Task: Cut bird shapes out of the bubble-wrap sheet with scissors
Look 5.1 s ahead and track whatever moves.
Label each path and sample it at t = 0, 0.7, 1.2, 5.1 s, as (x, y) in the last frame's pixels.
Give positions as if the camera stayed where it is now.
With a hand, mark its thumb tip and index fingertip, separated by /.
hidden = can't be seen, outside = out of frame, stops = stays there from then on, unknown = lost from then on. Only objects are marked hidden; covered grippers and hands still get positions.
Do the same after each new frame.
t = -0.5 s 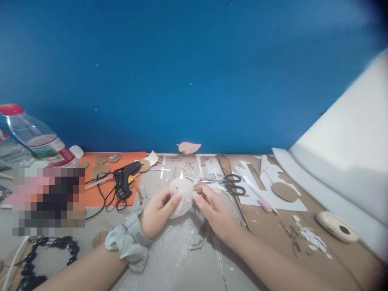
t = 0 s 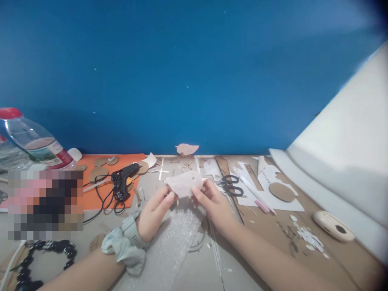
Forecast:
white bird cutout: (184, 184) (183, 188) (173, 185) (165, 182)
left hand: (176, 192)/(179, 198) (168, 185)/(169, 188) (176, 192)/(178, 201) (158, 178)/(166, 184)
right hand: (194, 188)/(194, 189) (196, 192)/(199, 196) (186, 214)/(183, 205) (213, 160)/(212, 160)

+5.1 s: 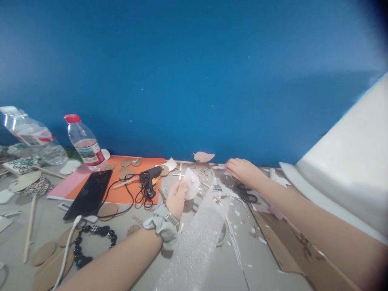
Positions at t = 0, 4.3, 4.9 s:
right hand: (229, 169)/(228, 169) outside (185, 278)/(181, 287)

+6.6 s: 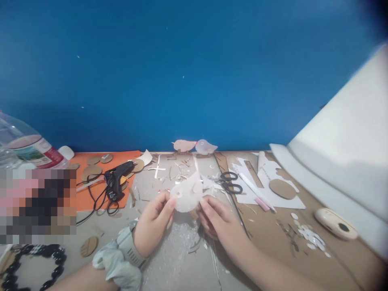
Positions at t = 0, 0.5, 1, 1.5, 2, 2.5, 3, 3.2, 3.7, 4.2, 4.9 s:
white bird cutout: (187, 195) (188, 201) (187, 204) (190, 206) (192, 215) (203, 191) (201, 189) (193, 196) (188, 191) (189, 191) (165, 179)
left hand: (176, 197)/(172, 214) (174, 198)/(174, 213) (174, 198)/(174, 212) (178, 204)/(177, 204) (176, 202)/(176, 219) (168, 189)/(167, 180) (174, 197)/(174, 190) (185, 209)/(185, 218) (180, 203)/(180, 219) (181, 203)/(178, 219) (162, 188)/(160, 204)
right hand: (200, 199)/(204, 215) (197, 206)/(201, 219) (198, 209)/(200, 222) (200, 210)/(200, 214) (206, 224)/(201, 220) (210, 195)/(210, 196) (209, 192)/(206, 199) (202, 198)/(196, 198) (196, 205)/(200, 215) (193, 209)/(196, 216) (187, 241)/(188, 244)

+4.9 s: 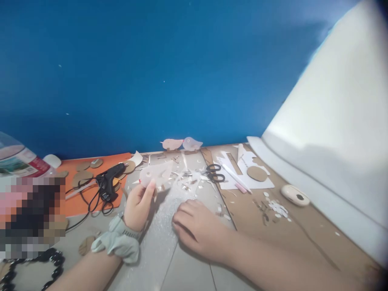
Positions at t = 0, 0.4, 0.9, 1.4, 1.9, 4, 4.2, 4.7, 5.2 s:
white bird cutout: (155, 175) (140, 169) (146, 197) (144, 196) (133, 207) (135, 215) stops
white and pink marker: (236, 178) (236, 178) (236, 178) (236, 178) (235, 174) (253, 170) (250, 168) (233, 197) (243, 217)
pink marker cap: (241, 188) (241, 188) (241, 188) hidden hidden (193, 201) (196, 202) (198, 209) (206, 227)
left hand: (153, 183)/(152, 198) (140, 181)/(141, 194) (147, 211)/(140, 229) (142, 211)/(138, 228) (131, 222)/(121, 241) (197, 208)/(194, 201) (200, 209)/(196, 204) (203, 210)/(202, 209) (207, 227)/(206, 233)
right hand: (178, 225)/(179, 229) (184, 226)/(182, 240) (260, 169)/(258, 172) (242, 184)/(243, 179) (243, 177)/(250, 186) (241, 177)/(234, 177) (241, 169)/(236, 173) (224, 193)/(220, 202) (224, 219)/(217, 227)

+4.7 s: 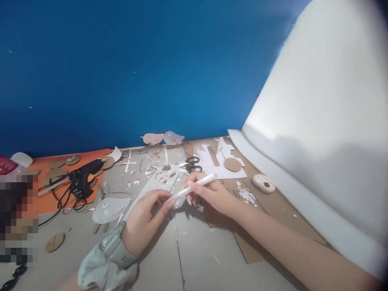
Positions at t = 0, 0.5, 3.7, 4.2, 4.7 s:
long bubble-wrap strip: (149, 189) (149, 189) (149, 204) (140, 230) (124, 223)
white and pink marker: (194, 187) (186, 206) (196, 174) stops
pink marker cap: (171, 200) (174, 217) (219, 186) stops
left hand: (172, 200)/(173, 200) (173, 216)/(175, 223) (157, 201)/(154, 176) (158, 200)/(132, 162) (138, 182)/(128, 153)
right hand: (189, 184)/(187, 193) (185, 207)/(181, 215) unknown

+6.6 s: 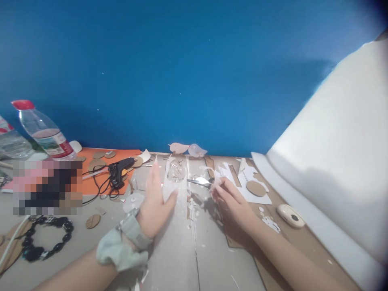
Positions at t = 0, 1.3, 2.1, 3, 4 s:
white bird cutout: (133, 204) (133, 204) (133, 204) (141, 203) (183, 183)
long bubble-wrap strip: (170, 238) (178, 248) (179, 244) (176, 248) (176, 248)
small bubble-wrap piece: hidden (203, 208) (203, 200) (195, 213) (197, 204)
left hand: (176, 189)/(161, 163) (183, 201)/(186, 190) (180, 192)/(181, 199) (134, 207)/(136, 195) (182, 179)/(181, 181)

